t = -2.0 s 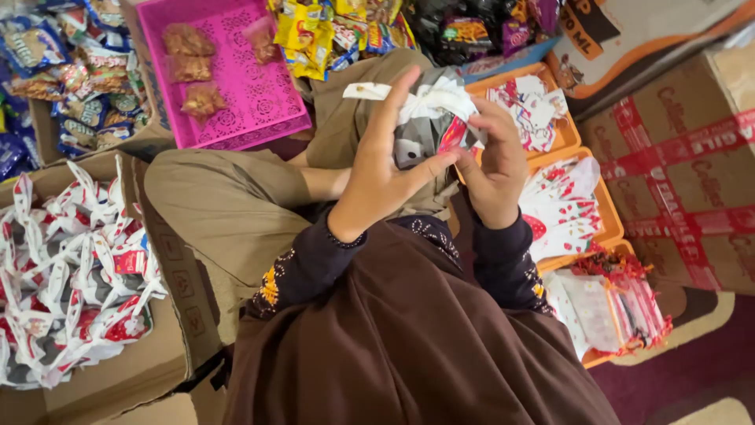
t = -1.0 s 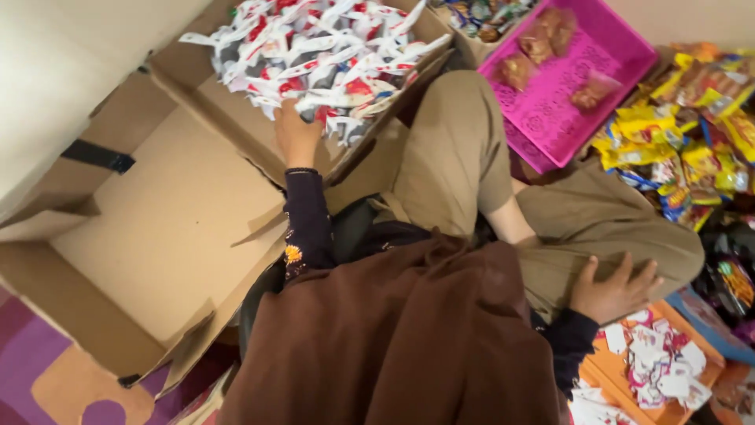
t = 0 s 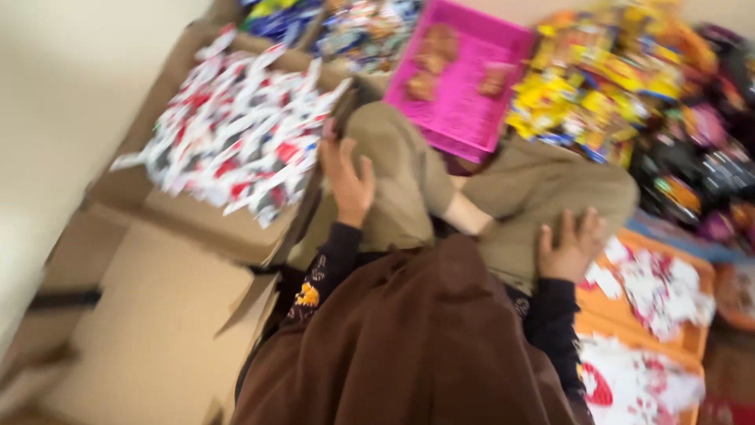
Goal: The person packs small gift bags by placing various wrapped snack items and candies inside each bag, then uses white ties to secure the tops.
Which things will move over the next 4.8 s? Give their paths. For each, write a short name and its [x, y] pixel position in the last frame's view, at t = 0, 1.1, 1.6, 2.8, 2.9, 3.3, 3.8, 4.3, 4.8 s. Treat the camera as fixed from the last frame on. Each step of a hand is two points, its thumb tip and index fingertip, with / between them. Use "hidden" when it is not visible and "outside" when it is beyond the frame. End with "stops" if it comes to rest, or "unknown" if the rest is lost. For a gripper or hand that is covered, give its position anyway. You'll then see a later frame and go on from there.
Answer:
white gift bag with strawberry print: [602, 384] [602, 384] [597, 414] [623, 248] [593, 224] [533, 165] [496, 118] [445, 84] [364, 30]
clear packet of brown snacks: [494, 80] [494, 80] [494, 80] [494, 80] [494, 80] [494, 80] [494, 80] [494, 80] [500, 51]
left hand: [363, 146]/[353, 127] [482, 205]/[491, 185] [479, 205]/[491, 182] [588, 255]/[603, 239] [575, 224]/[584, 218] [518, 138]/[535, 125] [470, 121]/[511, 87] [420, 93]/[444, 57] [363, 57]/[339, 8]
right hand: [542, 228]/[564, 212] outside outside [607, 247]/[613, 246] [604, 229]/[607, 231] [552, 184]/[560, 175] [522, 121]/[532, 100] [493, 81]/[498, 61] [480, 62]/[494, 43]

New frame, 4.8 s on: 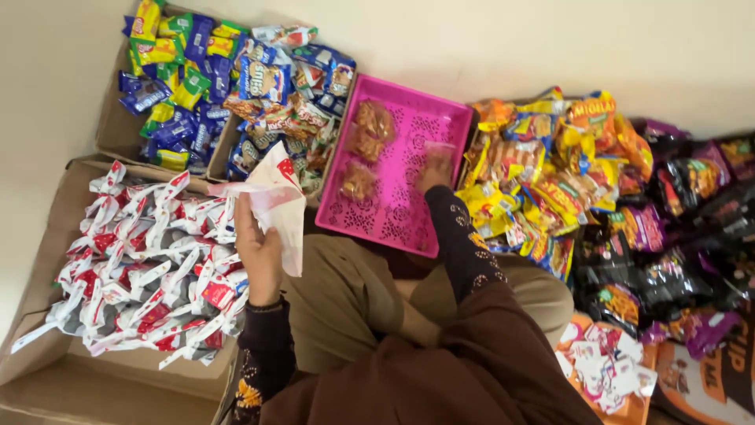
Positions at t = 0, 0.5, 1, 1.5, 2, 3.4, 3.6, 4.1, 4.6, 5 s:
white gift bag with strawberry print: [275, 203] [290, 197] [299, 200] [315, 210] [325, 209] [405, 221] [414, 221] [424, 215] [445, 207] [422, 204]
clear packet of brown snacks: [436, 163] [401, 238] stops
clear packet of brown snacks: [374, 119] [384, 126] [385, 165] [398, 215] stops
clear packet of brown snacks: [366, 144] [375, 151] [358, 166] stops
clear packet of brown snacks: [357, 182] [357, 182] [379, 195] [401, 208] [403, 213] hidden [415, 225] [420, 219] [414, 216] [411, 214]
left hand: [275, 235]/[240, 195] [286, 215]/[275, 178] [292, 214]/[272, 170] [304, 230]/[285, 192] [310, 243]/[298, 190] [409, 241]/[395, 185] [406, 239]/[412, 183] [407, 238]/[424, 186] [415, 237]/[427, 206] [372, 211]/[360, 182]
right hand: [419, 169]/[431, 149] [372, 157]/[391, 125] [358, 194]/[368, 174] [408, 210]/[400, 193] [406, 221]/[422, 210] [417, 249]/[422, 220] [429, 247]/[440, 233] [427, 255]/[428, 225] [450, 208]/[455, 196] [457, 187]/[449, 185]

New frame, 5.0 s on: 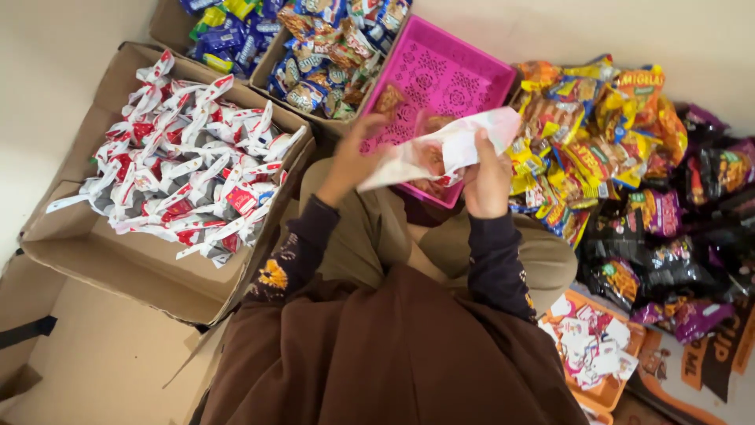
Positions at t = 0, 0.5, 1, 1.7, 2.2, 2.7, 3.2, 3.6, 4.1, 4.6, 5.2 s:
white gift bag with strawberry print: [444, 151] [451, 122] [441, 120] [444, 105] [400, 113] [392, 132] [375, 136] [375, 130] [401, 128] [394, 127] [406, 162]
clear packet of brown snacks: [432, 157] [440, 128] [434, 126] [423, 117] hidden hidden hidden hidden hidden hidden hidden
blue and white snack packet: hidden hidden hidden [380, 103] [367, 125] [376, 145] [344, 140] [360, 137] [403, 128] [397, 128] [404, 166]
small dark blue candy packet: hidden hidden hidden hidden hidden hidden hidden hidden [269, 61] [266, 42] [375, 170]
left hand: [395, 146]/[388, 115] [304, 99]/[302, 100] [306, 101]/[304, 107] [372, 102]/[358, 80] [368, 138]/[335, 101] [375, 157]/[376, 119] [359, 149]/[346, 116] [304, 119]/[279, 100] [275, 66]/[266, 56] [265, 63]/[253, 35] [378, 178]/[380, 161]
right hand: [484, 132]/[475, 131] [495, 107]/[482, 112] [487, 104]/[474, 109] [467, 94]/[453, 104] [426, 106]/[416, 125] [401, 121]/[392, 126] [376, 152]/[365, 153] [397, 114]/[399, 107] [434, 117]/[427, 115] [428, 113]/[419, 115] [430, 148]/[423, 161]

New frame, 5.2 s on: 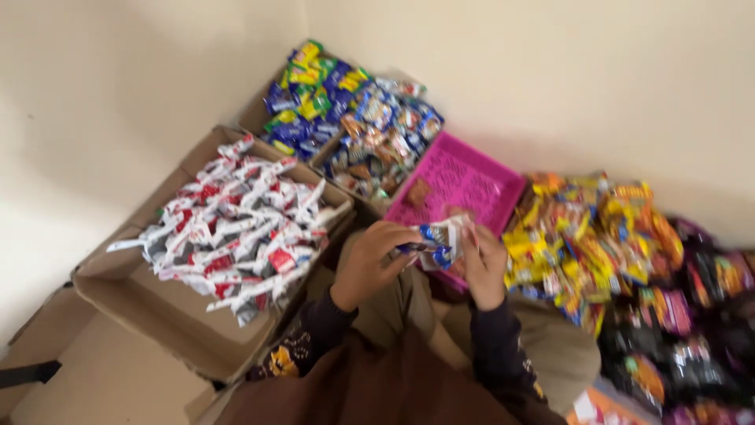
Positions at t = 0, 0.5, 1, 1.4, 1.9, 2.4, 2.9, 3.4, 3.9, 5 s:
white gift bag with strawberry print: [441, 242] [464, 319] [524, 405] outside outside outside outside outside outside outside
small dark blue candy packet: [415, 246] [451, 313] [510, 409] outside [558, 423] outside outside outside outside outside
left hand: [417, 253]/[421, 238] [451, 312]/[472, 314] [509, 386]/[524, 393] outside/[557, 423] [539, 409]/[531, 400] [557, 390]/[566, 400] [540, 424]/[564, 380] outside outside [574, 417]/outside
right hand: [462, 232]/[454, 243] [472, 305]/[471, 317] [543, 394]/[533, 414] outside outside outside/[559, 420] outside outside outside outside

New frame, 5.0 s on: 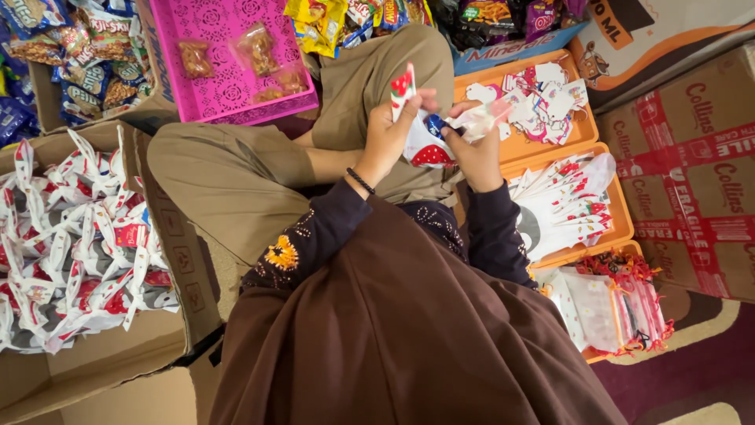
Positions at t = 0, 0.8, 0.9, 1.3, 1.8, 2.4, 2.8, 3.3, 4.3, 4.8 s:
white gift bag with strawberry print: [432, 139] [423, 158] [416, 158] [429, 172] [421, 166] [419, 174] [426, 170] [434, 152] [422, 145] [429, 151]
small dark blue candy packet: [435, 125] [432, 137] [427, 139] [429, 143] [430, 147] [425, 149] [433, 148] [437, 136] [432, 122] [438, 129]
left hand: [419, 98]/[434, 94] [401, 92]/[433, 100] [401, 92]/[433, 102] [432, 126]/[448, 133] [405, 99]/[439, 112] [396, 93]/[433, 101] [406, 97]/[439, 104] [434, 156]/[428, 140] [399, 114]/[419, 110] [424, 125]/[416, 144]
right hand: [437, 134]/[448, 119] [483, 113]/[465, 107] [497, 111]/[473, 98] [509, 91]/[493, 71] [473, 145]/[471, 146] [466, 131]/[478, 134] [483, 123]/[482, 117] [472, 113]/[481, 111] [473, 117]/[464, 119] [491, 122]/[476, 121]

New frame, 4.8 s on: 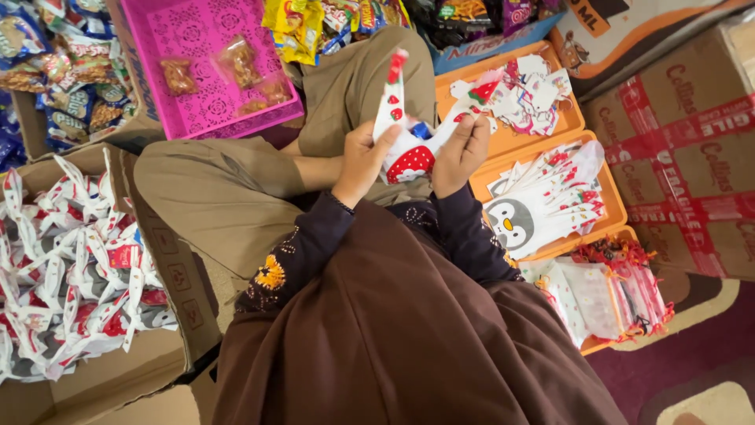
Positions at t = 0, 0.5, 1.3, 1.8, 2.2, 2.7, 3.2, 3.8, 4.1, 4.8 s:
white gift bag with strawberry print: [413, 152] [399, 151] [390, 149] [387, 144] [383, 141] [393, 147] [396, 150] [398, 152] [403, 157] [424, 144]
small dark blue candy packet: [420, 130] [403, 129] [396, 129] [393, 122] [387, 117] [398, 130] [401, 134] [401, 128] [409, 132] hidden
small white and pink paper tag: hidden hidden hidden [520, 94] [526, 85] [497, 82] [472, 100] [435, 121] [442, 128] hidden
left hand: [405, 127]/[399, 146] [376, 123]/[377, 138] [369, 118]/[378, 121] [368, 112]/[378, 119] [361, 109]/[371, 114] [372, 126]/[384, 121] [377, 131]/[386, 124] [370, 125]/[385, 119] [375, 117]/[387, 113] [426, 125]/[425, 141]
right hand: [472, 119]/[457, 119] [500, 121]/[500, 125] [479, 123]/[476, 123] [516, 97]/[521, 89] [538, 71]/[554, 55] [509, 100]/[513, 49] [469, 123]/[494, 53] [461, 110]/[489, 59] [464, 100]/[469, 96] [423, 117]/[430, 86]

